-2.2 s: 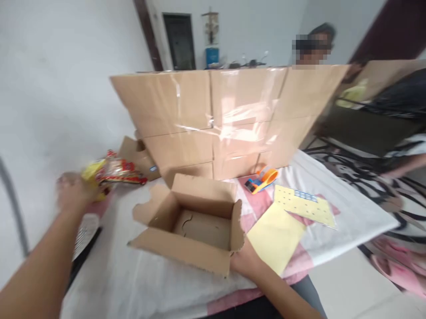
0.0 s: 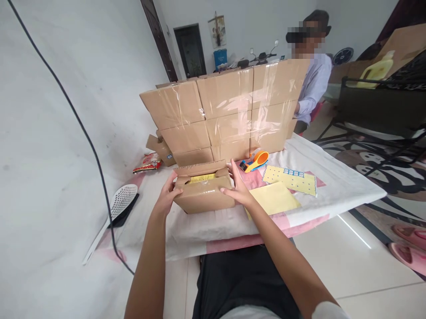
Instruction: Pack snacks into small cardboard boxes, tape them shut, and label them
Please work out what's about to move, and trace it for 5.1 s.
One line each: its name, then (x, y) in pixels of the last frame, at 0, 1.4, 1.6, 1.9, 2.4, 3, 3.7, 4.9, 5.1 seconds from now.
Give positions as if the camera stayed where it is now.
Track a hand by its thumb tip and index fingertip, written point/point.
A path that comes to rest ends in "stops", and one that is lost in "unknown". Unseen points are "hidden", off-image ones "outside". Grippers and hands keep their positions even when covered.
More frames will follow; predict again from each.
orange and blue tape dispenser: (255, 161) (256, 167) (260, 174) (267, 174) (271, 176) (268, 179) (265, 185) (264, 157) (253, 160)
left hand: (183, 187)/(177, 169) (215, 192)/(210, 180) (243, 187)/(242, 178) (263, 187)/(263, 192) (264, 189)/(264, 195) (256, 198)/(255, 200) (258, 205)/(254, 215) (250, 199)/(250, 205) (247, 199)/(247, 205)
right hand: (220, 189)/(229, 161) (260, 163)/(264, 171) (264, 173)/(268, 183) (270, 181)/(270, 189) (275, 180)/(276, 189) (272, 180)/(276, 190) (272, 176)/(277, 190) (267, 153)/(265, 160) (255, 164)/(256, 167)

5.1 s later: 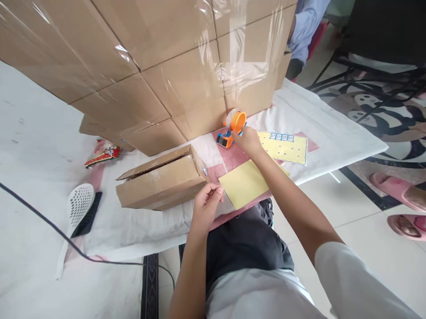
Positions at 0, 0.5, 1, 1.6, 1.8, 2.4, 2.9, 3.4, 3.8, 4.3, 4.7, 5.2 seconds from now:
small cardboard box: (163, 181) (163, 181) (169, 184) (174, 180) (174, 180) (172, 179) (170, 180) (163, 180) stops
yellow sheet with blue labels: (284, 147) (284, 147) (284, 147) (284, 147) (284, 147) (284, 147) (284, 147) (275, 145) (275, 147) (274, 150) (277, 140) (273, 142)
plain yellow sheet: (244, 183) (244, 183) (244, 183) (244, 183) (244, 183) (244, 183) (244, 183) (251, 176) (238, 161) stops
strip of clear tape: hidden (201, 177) (145, 177) (154, 174) (149, 171) (152, 171) (157, 171) stops
left hand: (222, 187)/(223, 192) (210, 200)/(202, 180) (146, 199)/(142, 188) (164, 190)/(163, 175) (163, 191)/(166, 176) (163, 191)/(169, 179) (161, 192)/(168, 178) (257, 205)/(254, 185) (269, 163)/(267, 154) (284, 148)/(284, 133) (283, 149)/(284, 141) (283, 152)/(285, 143)
right hand: (234, 133)/(235, 137) (206, 175)/(205, 185) (150, 166)/(154, 174) (161, 163)/(164, 168) (152, 156)/(158, 163) (164, 166)/(165, 165) (235, 153)/(238, 146) (291, 151)/(295, 140) (287, 147)/(289, 142) (291, 145)/(283, 152) (290, 150)/(276, 153) (289, 153)/(276, 152)

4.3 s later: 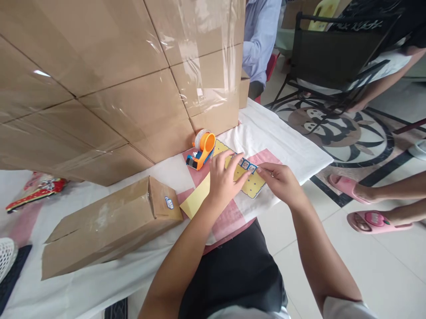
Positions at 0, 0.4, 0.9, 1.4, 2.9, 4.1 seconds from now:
yellow sheet with blue labels: (242, 172) (243, 162) (240, 165) (239, 164) (252, 172) (245, 182)
small blue and white label: (253, 168) (251, 171) (247, 174) (249, 172) (254, 172) (215, 209)
left hand: (249, 171)/(247, 157) (247, 173)/(248, 165) (248, 176)/(249, 167) (249, 175)/(250, 167) (246, 173)/(255, 167) (212, 211)/(208, 195)
right hand: (254, 169)/(249, 175) (252, 176)/(241, 180) (252, 179)/(242, 177) (251, 177)/(251, 189) (255, 178)/(253, 183) (224, 208)/(219, 204)

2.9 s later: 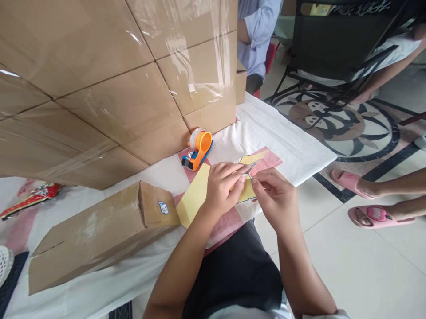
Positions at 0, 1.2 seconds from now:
yellow sheet with blue labels: (248, 174) (240, 186)
small blue and white label: (250, 175) (209, 216)
left hand: (243, 175)/(252, 168) (206, 217)/(202, 200)
right hand: (252, 180)/(249, 186) (219, 214)/(214, 210)

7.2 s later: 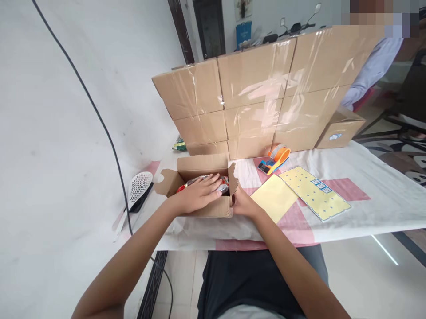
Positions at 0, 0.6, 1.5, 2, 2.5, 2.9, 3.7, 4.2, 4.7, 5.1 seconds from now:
small cardboard box: (201, 190) (203, 190) (207, 183) (209, 188) (207, 187) (208, 188) (202, 191) stops
orange and blue tape dispenser: (274, 159) (274, 159) (274, 159) (274, 159) (273, 162) (272, 164) (280, 191) (289, 201) (285, 200) (300, 195)
left hand: (222, 192)/(226, 181) (169, 216)/(174, 187) (180, 185)/(172, 178) (189, 187)/(191, 178) (221, 194)/(212, 181) (218, 201)/(213, 181) (276, 209)/(276, 214) (279, 219)/(268, 208) (274, 222)/(258, 218) (273, 223)/(261, 223)
right hand: (221, 208)/(226, 172) (226, 196)/(229, 185) (224, 188)/(232, 161) (228, 182)/(223, 183) unknown

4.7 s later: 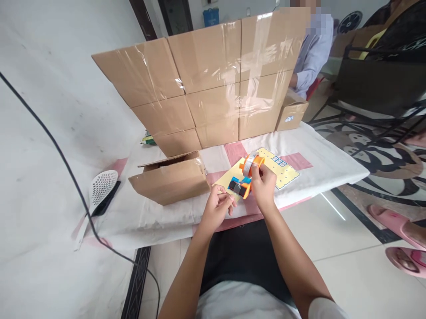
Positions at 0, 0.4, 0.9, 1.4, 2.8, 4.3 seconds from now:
orange and blue tape dispenser: (246, 175) (258, 169) (242, 146) stops
strip of clear tape: hidden hidden (217, 197) (208, 196) (163, 161) (172, 164)
left hand: (235, 194)/(224, 195) (237, 197)/(228, 199) (220, 193)/(210, 198) (205, 196)/(199, 196) (162, 172)/(167, 160) (177, 180)/(175, 169)
right hand: (254, 163)/(257, 178) (268, 155)/(270, 168) (241, 148)/(242, 152) (216, 192)/(215, 199) (162, 154)/(168, 160) (276, 169)/(278, 163)

